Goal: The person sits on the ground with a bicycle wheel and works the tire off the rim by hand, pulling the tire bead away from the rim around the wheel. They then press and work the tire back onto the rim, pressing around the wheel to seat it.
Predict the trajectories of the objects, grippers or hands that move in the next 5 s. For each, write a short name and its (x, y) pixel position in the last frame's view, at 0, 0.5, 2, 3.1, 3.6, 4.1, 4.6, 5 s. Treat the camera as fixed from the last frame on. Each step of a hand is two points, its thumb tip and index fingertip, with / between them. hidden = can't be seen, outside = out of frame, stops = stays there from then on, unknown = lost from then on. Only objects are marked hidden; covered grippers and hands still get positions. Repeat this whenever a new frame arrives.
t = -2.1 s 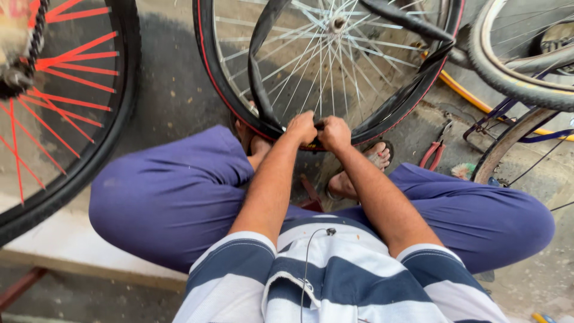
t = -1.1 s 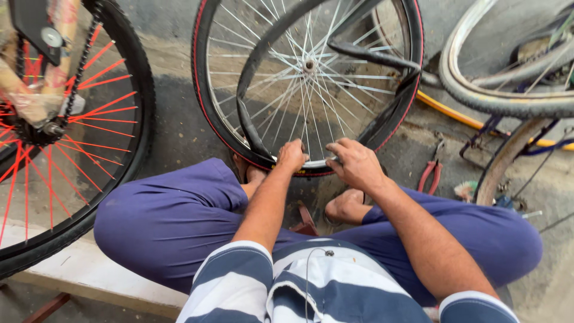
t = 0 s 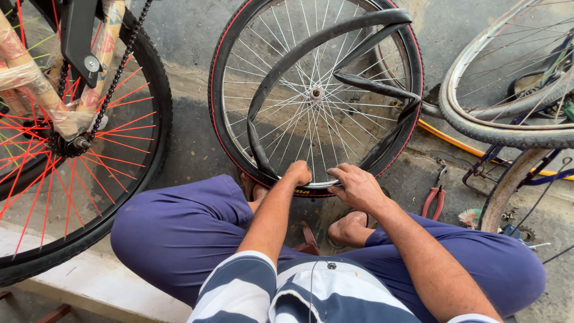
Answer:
bicycle wheel with red-striped black tire: (316, 93) (315, 94) (315, 96) (315, 94) (316, 94) (316, 95) (316, 122) (315, 131)
black rubber inner tube: (291, 57) (293, 57) (273, 80) (263, 92) (263, 94) (262, 93) (254, 146) (254, 151)

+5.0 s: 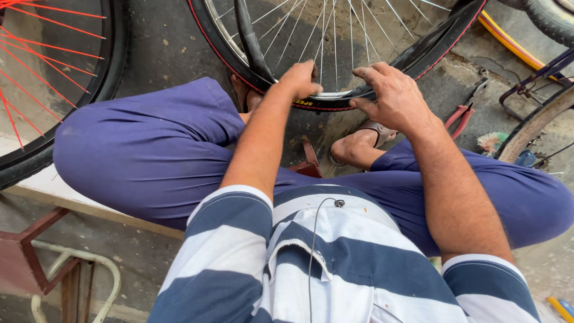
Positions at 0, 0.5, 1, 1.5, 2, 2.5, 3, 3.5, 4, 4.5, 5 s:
bicycle wheel with red-striped black tire: (332, 11) (335, 12) outside outside outside (343, 1) outside outside outside outside (341, 2)
black rubber inner tube: (248, 38) (229, 26) (412, 12) (400, 17) (390, 26) (390, 28) (377, 26) (378, 17) outside (416, 33) (469, 32)
left hand: (320, 88)/(316, 75) (285, 63)/(284, 48) (299, 101)/(304, 91) (300, 89)/(300, 90) (301, 101)/(314, 80) (309, 109)/(320, 93) (317, 96)/(319, 94) (296, 92)/(295, 96) (278, 89)/(278, 71) (278, 86)/(277, 62) (303, 117)/(310, 95)
right hand: (352, 105)/(355, 70) (366, 93)/(358, 78) (338, 116)/(324, 100) (326, 119)/(322, 96) (358, 89)/(343, 82) (353, 82)/(348, 78) (330, 123)/(330, 102) (334, 117)/(336, 103) (398, 11)/outside (437, 9)/outside (354, 78)/(349, 73)

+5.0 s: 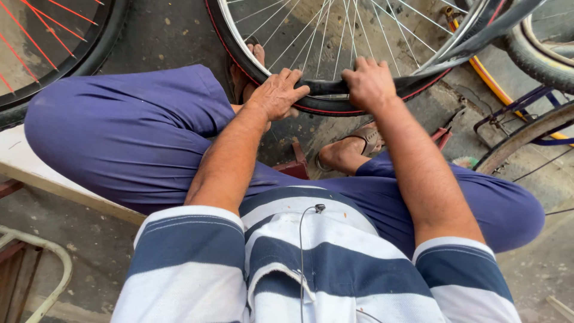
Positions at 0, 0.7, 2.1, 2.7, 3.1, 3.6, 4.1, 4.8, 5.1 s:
bicycle wheel with red-striped black tire: (345, 9) outside outside outside outside outside (339, 18) (342, 1) outside
black rubber inner tube: (457, 56) (495, 14) (500, 12) (252, 1) (261, 25) (241, 31) (263, 42) (251, 19) (250, 16)
left hand: (295, 115)/(304, 94) (310, 95)/(313, 90) (258, 56)/(257, 54) (309, 96)/(306, 75) (300, 97)/(307, 82) (312, 106)/(322, 92) (317, 108)/(319, 99) (305, 114)/(321, 97) (311, 110)/(323, 104)
right hand: (348, 84)/(344, 79) (329, 109)/(313, 98) (301, 107)/(299, 93) (384, 91)/(385, 89) (325, 121)/(334, 83) (344, 109)/(341, 85) (345, 66)/(348, 55) (354, 123)/(353, 95) (350, 123)/(355, 105)

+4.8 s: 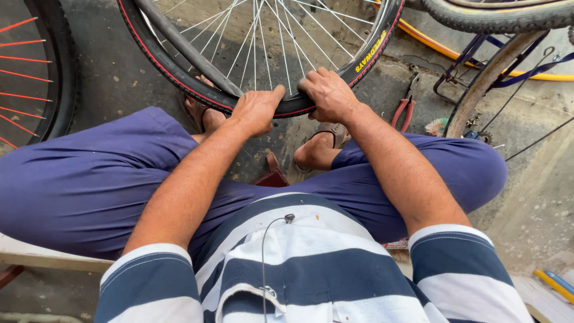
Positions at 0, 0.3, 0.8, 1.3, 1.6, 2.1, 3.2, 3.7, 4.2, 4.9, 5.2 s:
bicycle wheel with red-striped black tire: (262, 9) (260, 6) (262, 18) (266, 17) (265, 17) (267, 3) outside outside outside outside outside
black rubber inner tube: (184, 49) (184, 47) (197, 61) (177, 68) (173, 66) (173, 71) outside outside (206, 33) (172, 51) (171, 51)
left hand: (264, 121)/(274, 101) (269, 116)/(279, 107) (301, 118)/(295, 92) (262, 113)/(269, 100) (271, 114)/(272, 100) (253, 123)/(249, 97) (255, 111)/(257, 92) (250, 114)/(257, 93) (260, 113)/(266, 96) (259, 125)/(263, 99) (261, 121)/(266, 107)
right hand: (313, 116)/(302, 90) (311, 117)/(308, 99) (316, 107)/(314, 100) (298, 123)/(292, 93) (303, 118)/(301, 93) (327, 99)/(322, 89) (283, 97)/(277, 88) (285, 116)/(275, 89) (292, 115)/(287, 94) (296, 116)/(293, 88) (297, 109)/(292, 99)

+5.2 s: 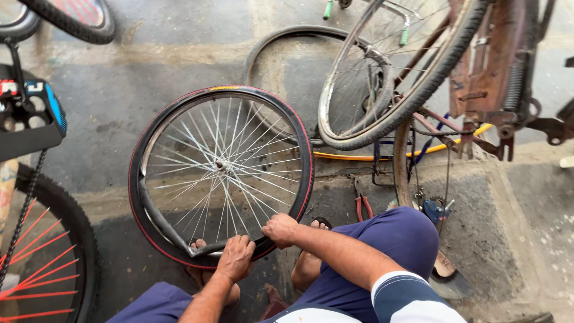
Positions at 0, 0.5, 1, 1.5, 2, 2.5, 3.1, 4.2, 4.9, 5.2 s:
bicycle wheel with red-striped black tire: (221, 165) (226, 166) (236, 193) (229, 181) (240, 186) (226, 174) (233, 185) (227, 173) (214, 167) (214, 167)
black rubber inner tube: (172, 236) (180, 251) (194, 249) (188, 247) (241, 246) hidden hidden hidden hidden hidden
left hand: (252, 262)/(253, 249) (254, 247)/(259, 230) (256, 273)/(255, 252) (256, 258)/(257, 249) (220, 248)/(221, 232) (240, 256)/(237, 244) (244, 257)/(240, 251) (219, 257)/(216, 244) (241, 262)/(237, 251) (242, 269)/(234, 257)
right hand: (279, 241)/(272, 235) (281, 235)/(277, 235) (272, 244)/(267, 234) (272, 254)/(266, 241) (284, 227)/(286, 224) (284, 245)/(273, 231) (300, 232)/(287, 218) (291, 208)/(294, 207) (259, 258)/(251, 243) (262, 258)/(252, 240)

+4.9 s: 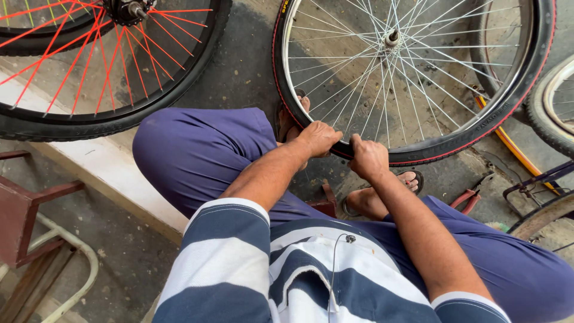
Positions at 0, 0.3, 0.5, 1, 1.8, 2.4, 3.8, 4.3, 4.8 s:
bicycle wheel with red-striped black tire: (391, 41) (393, 41) (392, 68) (383, 96) (377, 90) (380, 77) (394, 66) (372, 94) (375, 111)
left hand: (330, 151)/(333, 139) (325, 157)/(326, 141) (332, 161)/(335, 147) (343, 155)/(343, 157) (369, 172)/(373, 168) (371, 170)/(376, 166) (385, 184)/(391, 171) (378, 175)/(377, 173) (355, 186)/(360, 177)
right hand: (349, 163)/(354, 146) (356, 169)/(359, 146) (360, 177)/(366, 156) (392, 177)/(387, 157) (392, 164)/(394, 168) (436, 160)/(430, 159) (405, 195)/(409, 170) (400, 192)/(408, 173) (377, 192)/(371, 172)

